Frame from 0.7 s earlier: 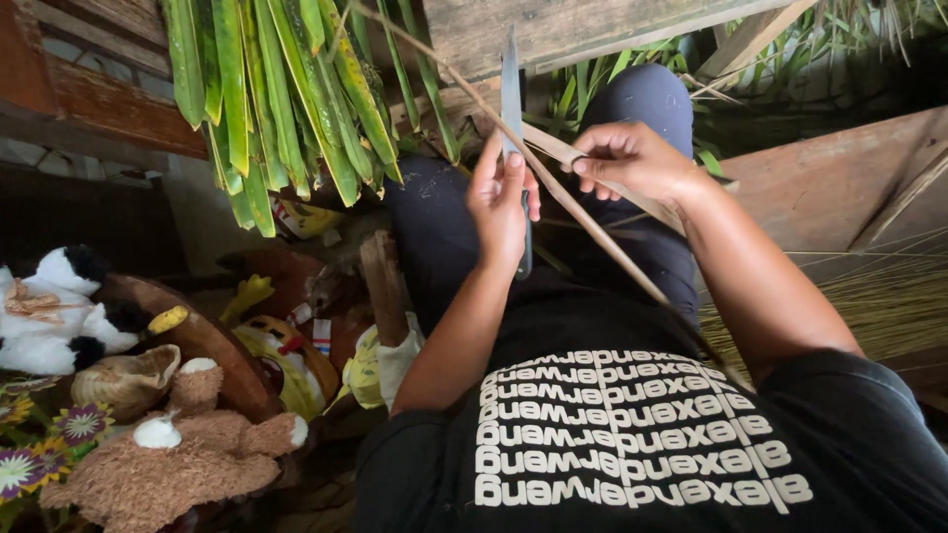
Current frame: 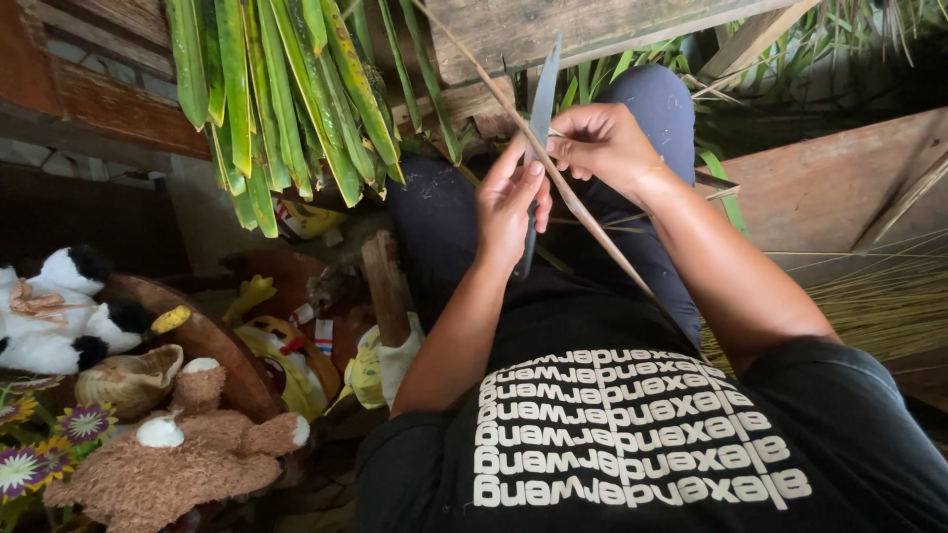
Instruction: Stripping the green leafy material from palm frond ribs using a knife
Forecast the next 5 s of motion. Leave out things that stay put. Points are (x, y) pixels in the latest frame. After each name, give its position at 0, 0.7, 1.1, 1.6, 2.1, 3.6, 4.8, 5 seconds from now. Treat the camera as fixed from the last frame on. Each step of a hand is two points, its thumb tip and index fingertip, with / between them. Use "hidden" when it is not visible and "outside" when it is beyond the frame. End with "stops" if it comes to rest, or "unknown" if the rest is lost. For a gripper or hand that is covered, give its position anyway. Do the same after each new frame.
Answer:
knife with dark handle: (536, 155) (513, 159) (527, 158) (537, 159) (524, 153) (508, 149) (480, 150) (559, 169)
dry brown palm leaflet: (557, 178) (553, 174) (564, 182) (559, 169) (556, 179) (569, 225) stops
green palm leaflet with brown edge: hidden hidden hidden hidden hidden hidden (432, 114) (419, 95)
left hand: (539, 166)/(527, 127) (514, 156)/(502, 126) (521, 164)/(526, 129) (536, 164)/(535, 128) (521, 149)/(519, 130) (508, 152)/(504, 111) (482, 155)/(485, 142) (556, 181)/(560, 158)
right hand: (548, 146)/(548, 144) (570, 148)/(567, 145) (567, 128)/(576, 133) (560, 134)/(565, 141) (560, 157)/(564, 156) (568, 181)/(565, 174) (597, 187)/(603, 196) (581, 178)/(591, 190)

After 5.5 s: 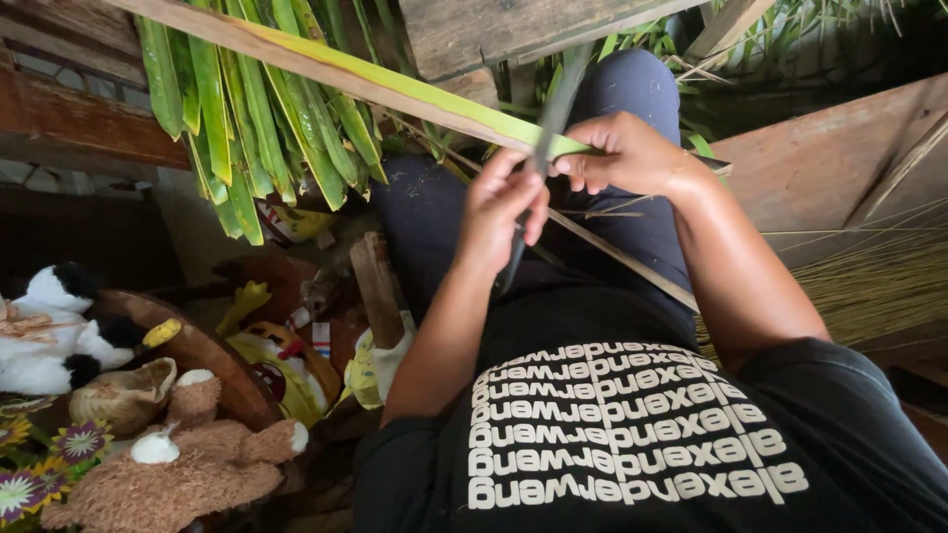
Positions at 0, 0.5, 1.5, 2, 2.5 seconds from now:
green palm leaflet with brown edge: (393, 92) (389, 90) (366, 103) (446, 65) (479, 83)
right hand: (564, 168)/(573, 179) (572, 163)/(566, 168) (548, 148)/(548, 143) (566, 156)/(560, 165) (555, 165)/(547, 174)

